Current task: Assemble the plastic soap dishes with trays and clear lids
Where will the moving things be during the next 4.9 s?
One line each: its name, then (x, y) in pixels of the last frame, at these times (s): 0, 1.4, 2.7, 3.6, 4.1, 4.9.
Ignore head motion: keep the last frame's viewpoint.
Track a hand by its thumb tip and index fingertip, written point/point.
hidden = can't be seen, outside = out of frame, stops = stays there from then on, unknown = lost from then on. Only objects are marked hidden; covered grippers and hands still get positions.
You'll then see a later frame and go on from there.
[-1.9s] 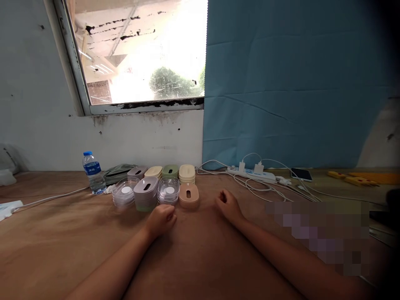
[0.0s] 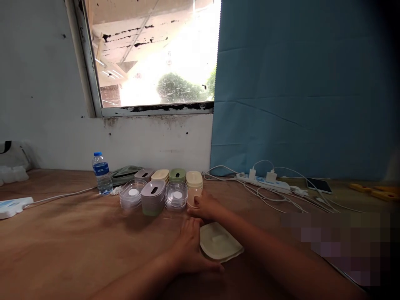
cream soap tray: (219, 242) (214, 256) (215, 258) stops
peach slotted soap dish: (194, 201) (212, 236) (214, 238) (213, 242) stops
clear lid with sticker: (177, 193) (177, 193) (177, 193) (178, 193) (177, 186) (212, 220)
left hand: (221, 271)/(205, 224) (201, 260)/(198, 218) (202, 260)/(198, 223) (174, 202)/(180, 195) (171, 195)/(167, 195) (189, 212)/(182, 211)
right hand: (189, 210)/(196, 204) (226, 259)/(218, 231) (232, 267)/(218, 233) (235, 275)/(214, 231) (235, 274)/(215, 222) (227, 235)/(225, 215)

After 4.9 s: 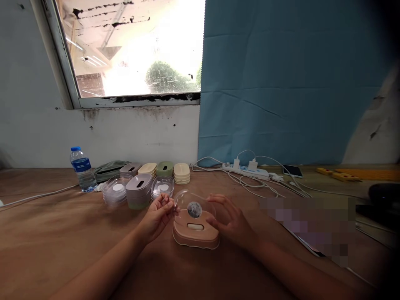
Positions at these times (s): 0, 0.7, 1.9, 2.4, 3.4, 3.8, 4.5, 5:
peach slotted soap dish: (196, 229) (195, 229) (214, 196) (218, 177) (224, 177) stops
clear lid with sticker: (193, 208) (195, 219) (214, 190) (219, 173) (224, 172) stops
cream soap tray: (181, 169) (181, 169) (181, 169) (181, 169) (180, 168) (199, 187) (209, 227) (214, 233)
green slotted soap dish: (164, 168) (164, 168) (164, 168) (164, 168) (164, 168) (164, 168) (169, 167) (181, 160)
left hand: (172, 202)/(166, 202) (179, 211)/(172, 212) (175, 208)/(170, 211) (177, 211)/(172, 213) (179, 214)/(174, 214) (177, 202)/(176, 201) (171, 171)/(168, 171) (180, 170)/(180, 168)
right hand: (208, 221)/(207, 203) (209, 240)/(200, 211) (216, 205)/(218, 186) (216, 180)/(223, 172) (184, 170)/(185, 166) (212, 193)/(210, 192) (229, 256)/(223, 233) (226, 237)/(217, 206)

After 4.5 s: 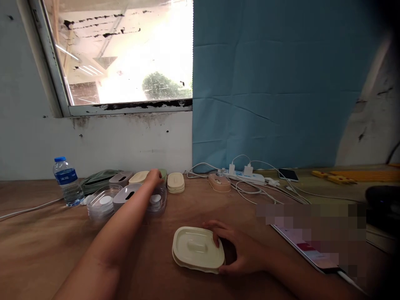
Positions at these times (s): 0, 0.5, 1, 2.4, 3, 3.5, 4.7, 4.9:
cream soap tray: (198, 248) (200, 262) (200, 262) (199, 274) (197, 271) hidden (194, 271) (192, 271)
green slotted soap dish: (162, 174) (172, 168) (199, 239) (197, 247) (197, 250) (197, 250) (194, 249) (192, 249)
clear lid with sticker: (156, 198) (156, 198) (156, 198) (155, 198) (191, 208) (206, 226) (193, 238) (192, 238)
left hand: (163, 179)/(161, 179) (171, 179)/(171, 176) (175, 251)/(182, 245) (155, 198)/(150, 192) (167, 214)/(160, 207) (195, 257)/(191, 241) (181, 262)/(182, 223) (178, 264)/(180, 223)
right hand: (224, 278)/(218, 249) (221, 255)/(210, 218) (216, 271)/(201, 221) (222, 287)/(198, 229) (207, 224)/(214, 202) (206, 257)/(209, 202) (222, 283)/(197, 222) (219, 283)/(194, 224)

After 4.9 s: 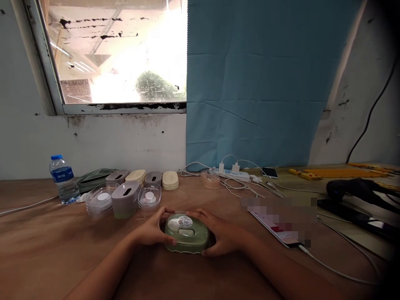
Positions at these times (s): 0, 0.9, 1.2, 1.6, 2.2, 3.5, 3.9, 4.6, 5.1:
green slotted soap dish: (186, 234) (186, 235) (186, 235) (189, 228) (207, 173) (212, 174) stops
clear lid with sticker: (186, 225) (186, 226) (185, 227) (189, 219) (208, 169) (212, 169) stops
cream soap tray: (170, 178) (170, 178) (170, 178) (170, 178) (170, 178) (168, 176) (182, 184) (189, 227) (190, 226)
gray slotted soap dish: (153, 178) (153, 178) (153, 178) (153, 178) (153, 178) (153, 178) (153, 178) (157, 177) (159, 170)
left hand: (174, 247)/(176, 214) (173, 236)/(174, 215) (173, 238)/(174, 216) (176, 225)/(175, 210) (167, 215)/(168, 212) (157, 210)/(161, 208) (155, 206)/(158, 204) (164, 180)/(164, 179) (162, 176)/(162, 175)
right hand: (208, 260)/(188, 214) (207, 259)/(185, 220) (207, 259)/(185, 221) (206, 249)/(189, 213) (205, 177)/(213, 167) (170, 180)/(170, 176) (192, 194)/(191, 194) (207, 247)/(203, 230) (208, 236)/(203, 218)

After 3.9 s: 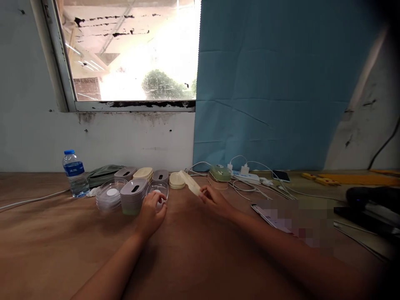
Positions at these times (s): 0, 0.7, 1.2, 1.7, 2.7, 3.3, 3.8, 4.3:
cream soap tray: (191, 183) (199, 227) (200, 226) (199, 239) (198, 242) stops
gray slotted soap dish: (161, 176) (165, 175) (167, 168) (198, 220) (197, 226) stops
clear lid with sticker: (157, 192) (157, 192) (157, 192) (157, 192) (157, 192) (158, 193) (158, 193) (163, 181)
left hand: (164, 204)/(166, 202) (171, 179)/(171, 177) (170, 174)/(169, 173) (182, 232)/(190, 226) (179, 239)/(189, 233) (150, 205)/(161, 197) (151, 207)/(163, 202) (158, 198)/(156, 190)
right hand: (200, 194)/(200, 193) (216, 248)/(212, 231) (217, 237)/(213, 219) (217, 246)/(204, 214) (219, 248)/(202, 227) stops

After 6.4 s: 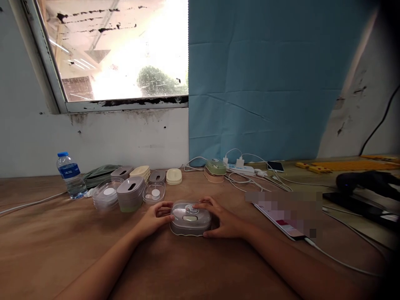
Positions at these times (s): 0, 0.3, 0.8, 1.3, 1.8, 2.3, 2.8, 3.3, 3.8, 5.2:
gray slotted soap dish: (191, 221) (190, 221) (191, 221) (199, 198) (195, 176) stops
clear lid with sticker: (191, 212) (190, 212) (191, 213) (200, 192) (196, 172) stops
cream soap tray: (174, 175) (174, 175) (174, 175) (174, 175) (174, 175) (174, 175) (174, 175) (174, 175) (173, 174) (191, 222)
left hand: (173, 217)/(174, 205) (174, 220)/(175, 207) (174, 220)/(181, 209) (169, 216)/(175, 208) (169, 220)/(174, 219) (169, 220)/(174, 218) (169, 221)/(175, 220) (168, 220)/(174, 219) (164, 214)/(170, 213) (137, 194)/(134, 190)
right hand: (207, 239)/(194, 207) (207, 238)/(193, 207) (208, 238)/(193, 207) (203, 210)/(203, 189) (194, 180)/(197, 171) (209, 170)/(219, 161) (210, 171)/(216, 162) (193, 175)/(191, 171) (173, 179)/(174, 177) (210, 237)/(208, 221)

